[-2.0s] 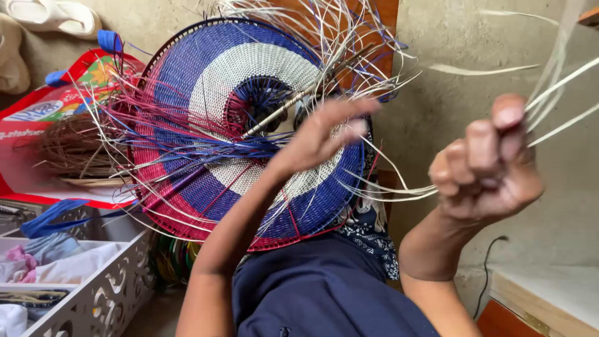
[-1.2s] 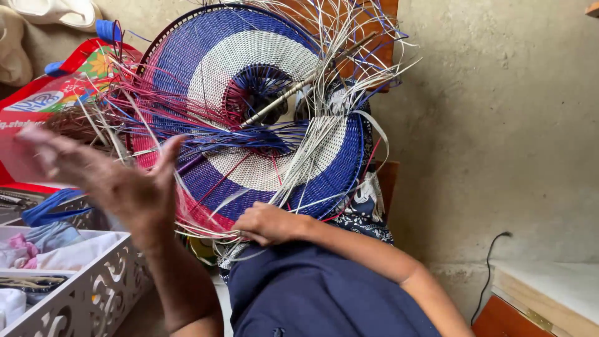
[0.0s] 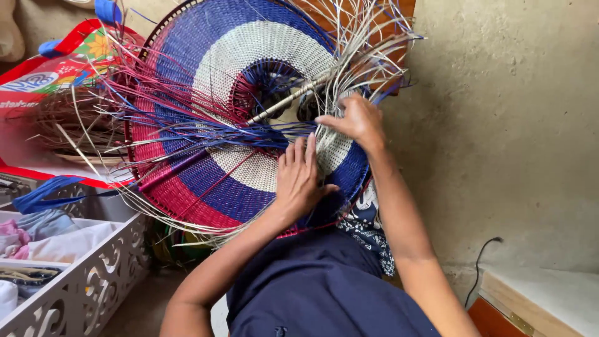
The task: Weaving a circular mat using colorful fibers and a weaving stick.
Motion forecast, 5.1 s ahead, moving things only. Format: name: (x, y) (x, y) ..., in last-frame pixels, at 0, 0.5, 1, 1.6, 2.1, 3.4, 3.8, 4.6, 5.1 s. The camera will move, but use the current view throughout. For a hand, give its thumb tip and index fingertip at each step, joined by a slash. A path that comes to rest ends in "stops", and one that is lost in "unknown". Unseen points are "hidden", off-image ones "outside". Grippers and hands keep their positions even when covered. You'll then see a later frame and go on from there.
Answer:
circular woven mat: (249, 114) (255, 108) (257, 113) (260, 114) (256, 113) (241, 118) (241, 121) stops
bunch of white and blue fibers: (360, 66) (389, 50) (363, 50) (363, 50) (360, 77) (383, 98) (378, 101) (377, 105) (373, 109)
left hand: (336, 191)/(314, 139) (310, 174)/(306, 161) (299, 199)/(303, 177) (315, 188)/(313, 175) (352, 116)/(347, 114) (347, 128)/(347, 131) (350, 127)/(349, 129) (349, 125)/(347, 127) (349, 122)/(344, 125)
right hand: (322, 121)/(342, 113) outside/(410, 4) outside (303, 176)/(306, 181) (302, 184)/(300, 182) (362, 124)/(362, 120) (358, 122)/(360, 119) (353, 118)/(357, 115) (346, 140)/(348, 137)

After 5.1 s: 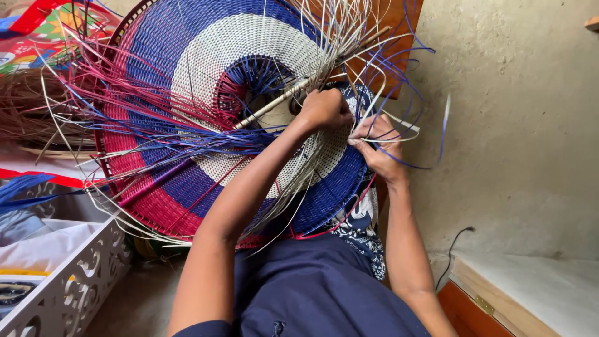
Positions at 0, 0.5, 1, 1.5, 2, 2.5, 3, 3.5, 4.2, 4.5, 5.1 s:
bunch of white and blue fibers: (374, 108) (373, 93) (375, 93) (377, 94) (371, 90) (369, 87) (375, 98) (363, 93) (364, 101) (368, 97) (367, 95)
left hand: (347, 118)/(342, 121) (349, 118)/(344, 120) (346, 114)/(345, 116) (350, 119)/(346, 119) (347, 110)/(346, 110) (353, 113)/(348, 111) (351, 112)/(348, 112) (345, 117)/(342, 113) (347, 115)/(348, 112) (347, 116)/(349, 114) (342, 123)/(341, 123)
right hand: (347, 139)/(349, 136) (359, 106)/(361, 105) (354, 111)/(360, 108) (360, 113)/(364, 113) (355, 115)/(360, 112) (361, 104)/(365, 104) (363, 122)/(369, 120) (349, 136)/(354, 133) (364, 116)/(367, 117) (355, 118)/(361, 114) (364, 115)/(358, 116)

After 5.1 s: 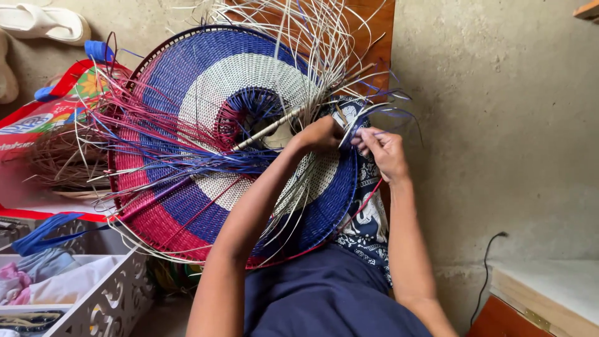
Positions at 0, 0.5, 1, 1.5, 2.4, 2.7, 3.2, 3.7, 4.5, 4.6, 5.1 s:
circular woven mat: (234, 145) (236, 141) (234, 143) (232, 144) (229, 145) (224, 145) (233, 145) (229, 146) (232, 150) (233, 154) (231, 160)
bunch of white and blue fibers: (360, 117) (360, 101) (359, 111) (359, 114) (356, 110) (354, 108) (365, 110) (401, 108) (386, 117) (428, 116) (365, 77)
left hand: (342, 145)/(341, 145) (335, 143)/(339, 144) (337, 149)/(339, 151) (339, 145)/(339, 146) (335, 141)/(335, 143) (333, 138)/(332, 137) (335, 137)/(329, 124) (335, 130)/(331, 121) (355, 53)/(358, 49) (393, 70)/(397, 53) (317, 17)/(321, 19)
right hand: (359, 135)/(354, 137) (358, 123)/(351, 121) (364, 137)/(362, 137) (348, 129)/(349, 132) (355, 128)/(355, 132) (342, 151)/(348, 144) (337, 138)/(347, 137) (407, 116)/(392, 120) (388, 187)/(382, 192) (386, 178)/(379, 178) (387, 226)/(391, 230)

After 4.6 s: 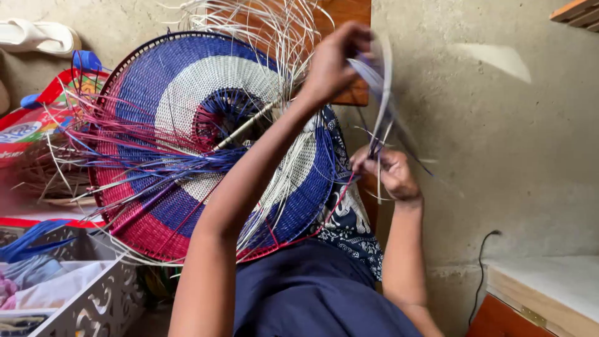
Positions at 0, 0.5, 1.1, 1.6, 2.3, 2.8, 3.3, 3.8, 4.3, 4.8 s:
circular woven mat: (212, 148) (212, 154) (225, 153) (230, 142) (245, 140) (239, 136) (232, 136) (231, 127) (229, 127) (226, 130)
bunch of white and blue fibers: (376, 84) (323, 55) (333, 55) (333, 55) (333, 55) (333, 55) (333, 55) (332, 61) (333, 61) (327, 67)
left hand: (366, 58)/(369, 40) (291, 10)/(296, 12) (309, 68)/(294, 34) (326, 221)/(325, 212) (198, 255)/(169, 245) (256, 172)/(224, 161) (305, 188)/(300, 179) (307, 185)/(300, 193) (314, 197)/(310, 203) (311, 196)/(306, 208)
right hand: (366, 165)/(359, 166) (370, 214)/(375, 217) (373, 179)/(367, 204) (478, 154)/(489, 148) (314, 169)/(295, 166) (263, 228)/(258, 227) (346, 146)/(345, 147) (343, 139)/(342, 133) (342, 143)/(339, 135) (337, 140)/(339, 141)

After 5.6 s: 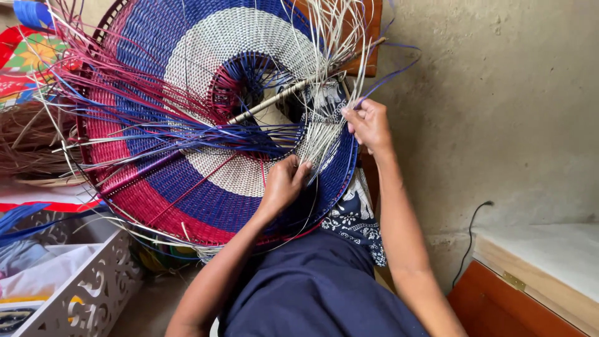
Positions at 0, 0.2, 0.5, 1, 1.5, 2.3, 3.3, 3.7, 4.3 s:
circular woven mat: (218, 112) (221, 112) (221, 112) (222, 113) (225, 115) (225, 121) (218, 115) (215, 114) (235, 126)
bunch of white and blue fibers: (337, 56) (337, 58) (344, 59) (341, 59) (348, 52) (357, 65) (344, 54) (344, 57) (345, 61)
left hand: (310, 166)/(302, 175) (313, 161)/(302, 168) (316, 146)/(301, 138) (309, 142)/(305, 142) (303, 144)/(301, 147) (302, 146)/(302, 151) (298, 144)/(301, 144) (289, 140)/(290, 141) (300, 145)/(301, 144)
right hand: (344, 112)/(347, 112) (336, 125)/(340, 114) (336, 118)/(340, 113) (327, 122)/(331, 118) (377, 25)/(377, 25) (386, 36)/(383, 41) (341, 107)/(346, 103) unknown

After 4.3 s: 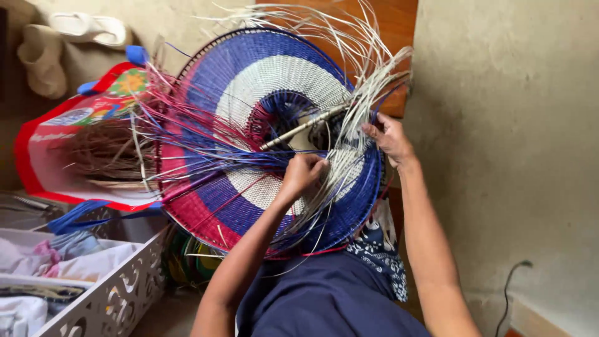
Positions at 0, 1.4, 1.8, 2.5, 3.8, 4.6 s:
bunch of white and blue fibers: (370, 94) (393, 85) (369, 91) (369, 91) (377, 99) (381, 90)
left hand: (324, 164)/(325, 164) (327, 163)/(326, 164) (326, 161)/(327, 163) (331, 160)/(332, 161) (368, 155)/(382, 148) (372, 138)/(375, 141)
right hand: (358, 125)/(361, 114) (447, 7)/(447, 5) (386, 146)/(391, 132) (372, 157)/(390, 132) (384, 143)/(385, 144) (388, 149)/(390, 150)

